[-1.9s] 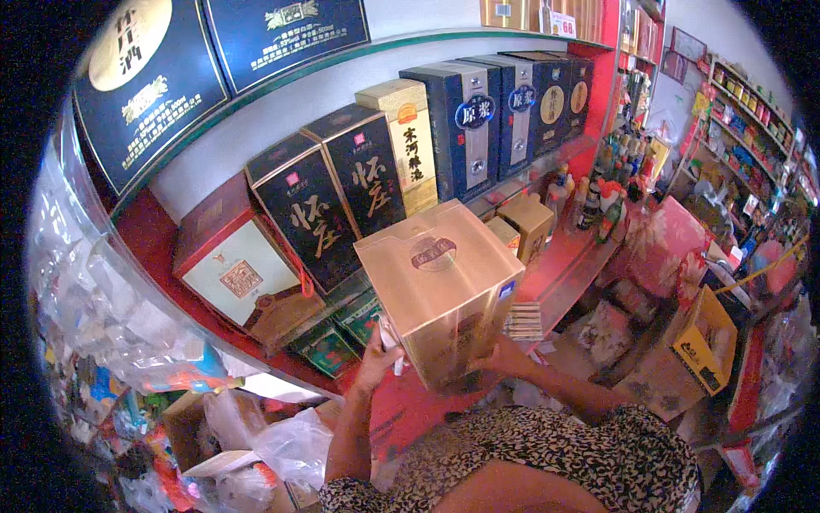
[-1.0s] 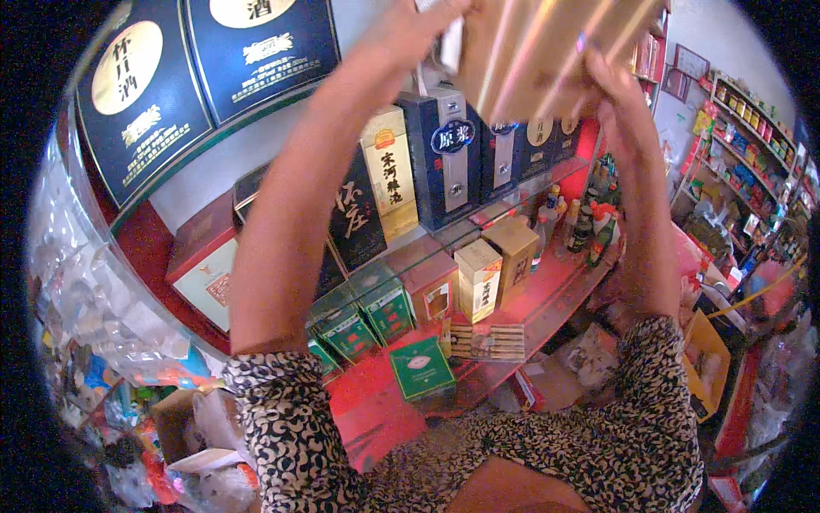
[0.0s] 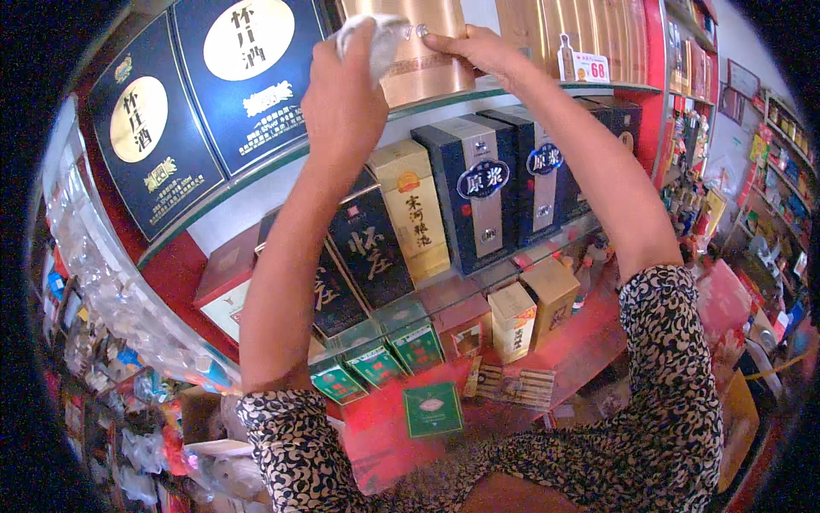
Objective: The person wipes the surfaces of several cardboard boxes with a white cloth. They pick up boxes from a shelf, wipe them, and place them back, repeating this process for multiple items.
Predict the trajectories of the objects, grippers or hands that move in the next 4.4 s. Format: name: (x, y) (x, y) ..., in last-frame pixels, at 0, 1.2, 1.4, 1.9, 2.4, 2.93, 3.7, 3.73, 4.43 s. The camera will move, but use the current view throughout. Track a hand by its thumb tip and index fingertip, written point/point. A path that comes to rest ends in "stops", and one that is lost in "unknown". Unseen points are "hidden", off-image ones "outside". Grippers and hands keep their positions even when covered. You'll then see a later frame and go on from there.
gold liquor box: (410, 49) (386, 23) stops
gold liquor box: (528, 32) (529, 44) (541, 41) (533, 42) (534, 42) (534, 42) (508, 28) (509, 26) (518, 25)
white cloth: (377, 41) (600, 34) (596, 34) (579, 32) (584, 35) (587, 38) hidden hidden hidden
left hand: (371, 76)/(365, 27) (494, 39)/(482, 10) (521, 26)/(505, 13) (537, 26)/(524, 19) (524, 29)/(519, 26) (526, 22)/(522, 24) (484, 34)/(467, 11) (484, 33)/(466, 12) (484, 33)/(461, 17)
right hand: (419, 46)/(435, 53) outside (592, 5)/(586, 14) (574, 3)/(580, 13) outside/(575, 10) (579, 4)/(571, 11) outside outside outside

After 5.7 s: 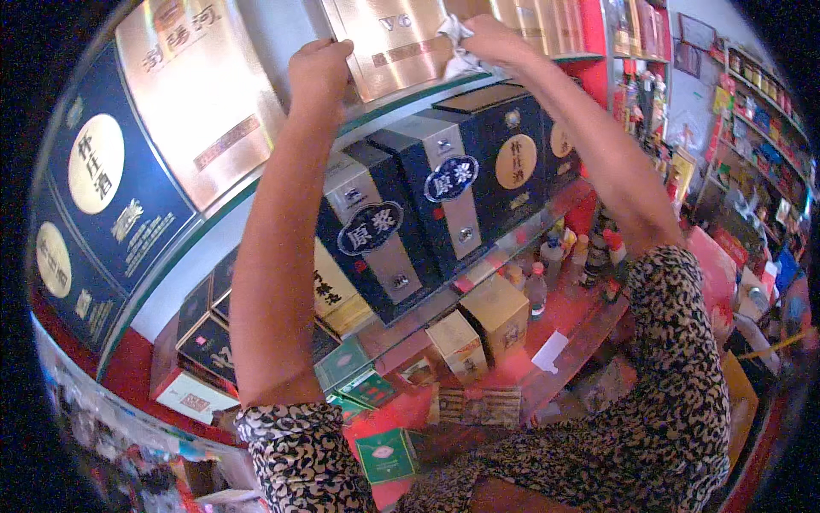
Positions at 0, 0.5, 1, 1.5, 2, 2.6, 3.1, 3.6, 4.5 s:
gold liquor box: (387, 41) (379, 24) (388, 30) (414, 28) (461, 72) (536, 164) (465, 279) (438, 329) (428, 353)
white cloth: (459, 46) (483, 131) (548, 59) (465, 8) (522, 60) (595, 162) (537, 309) (510, 359) (389, 316)
left hand: (352, 47)/(350, 45) (357, 57)/(338, 58) (366, 47)/(352, 49) (387, 29)/(358, 18) outside/(370, 18) (475, 264)/(425, 154) (436, 389)/(355, 290) (434, 427)/(351, 341) (422, 420)/(339, 339)
right hand: (462, 43)/(464, 40) (406, 72)/(398, 69) (526, 30)/(524, 27) outside outside (614, 134)/(620, 135) (502, 330)/(515, 309) (483, 382)/(481, 352) (424, 310)/(372, 299)

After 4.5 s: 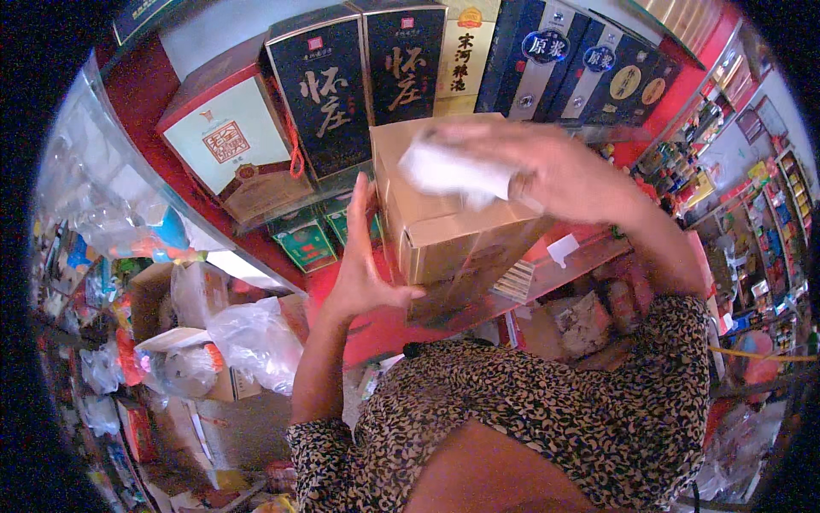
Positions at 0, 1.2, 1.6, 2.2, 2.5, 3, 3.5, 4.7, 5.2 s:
gold liquor box: (459, 224) (467, 255) (467, 211) (443, 222) (435, 225) (438, 217) (445, 236) (448, 216) (441, 216)
white cloth: (455, 172) (459, 243) (576, 145) (512, 260) (490, 296) (519, 254) (441, 309) (351, 218) (364, 262)
left hand: (428, 295)/(359, 178) (435, 304)/(363, 178) (430, 308)/(360, 183) (391, 313)/(341, 237) (397, 316)/(356, 240) (378, 281)/(351, 225) (419, 284)/(350, 182) (346, 226)/(318, 178) (373, 286)/(368, 263)
right hand: (494, 180)/(446, 146) (533, 240)/(494, 257) (587, 151)/(565, 118) (498, 265)/(484, 259) (487, 273)/(483, 262) (524, 222)/(517, 203) (430, 326)/(418, 318) (496, 156)/(484, 129) (512, 158)/(478, 145)

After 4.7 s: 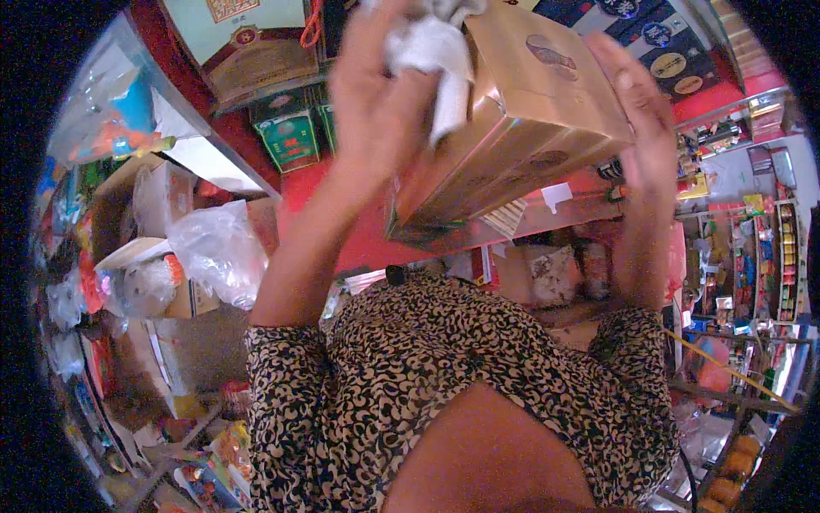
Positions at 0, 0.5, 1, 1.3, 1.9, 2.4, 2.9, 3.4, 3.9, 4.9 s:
gold liquor box: (512, 122) (507, 118) (456, 111) (383, 119) (337, 161) (337, 161) (337, 161) (337, 161) (317, 155) (408, 91)
white cloth: (433, 54) (378, 156) hidden hidden hidden (134, 172) (127, 150) (147, 231) hidden hidden
white price tag card: (556, 196) (556, 196) (556, 196) (556, 196) (573, 225) (702, 212) hidden (473, 3) (445, 46) (423, 54)
left hand: (424, 61)/outside (381, 188)/(383, 159) (350, 175)/(318, 139) (292, 167)/(260, 135) (207, 196)/(167, 163) (88, 207)/(83, 144) (84, 188)/(99, 72) (116, 237)/(115, 173) (190, 208)/(202, 180) (317, 199)/(317, 130)
right hand: (630, 69)/(604, 42) (639, 81)/(589, 55) (469, 225)/(496, 151) (473, 218)/(464, 191) (547, 211)/(548, 212) (692, 216)/(694, 219) unknown

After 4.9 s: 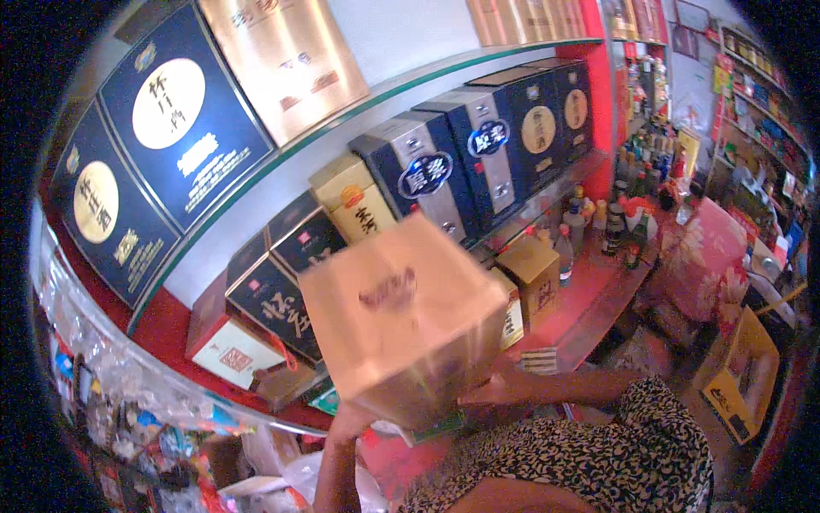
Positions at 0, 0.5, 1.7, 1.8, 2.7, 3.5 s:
gold liquor box: (404, 321) (575, 65) (430, 7) (417, 8) (380, 5) (376, 12)
white cloth: hidden (436, 201) (428, 84) (419, 90) (367, 112) (370, 113)
left hand: (395, 405)/(375, 367) (445, 166)/(411, 54) (424, 57)/(399, 21) (406, 58)/(389, 22) (353, 74)/(345, 40) (353, 78)/(350, 51)
right hand: (463, 399)/(461, 378) (567, 187)/(568, 157) (454, 13)/(456, 14) (443, 16)/(444, 16) (411, 37)/(401, 29) (494, 9)/outside

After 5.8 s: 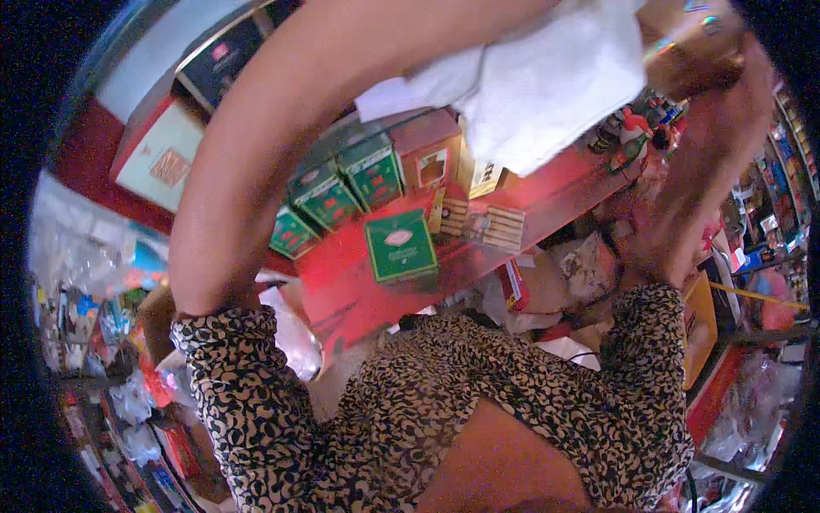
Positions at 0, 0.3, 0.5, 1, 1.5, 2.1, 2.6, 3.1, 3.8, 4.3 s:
gold liquor box: (685, 45) (529, 117) (466, 114) (447, 142) (457, 144) (457, 144) (464, 146) (458, 144) (455, 139) (442, 156)
white cloth: (545, 90) (436, 236) (417, 247) (421, 269) (416, 262) outside (536, 50) (450, 35) (557, 81) (338, 68)

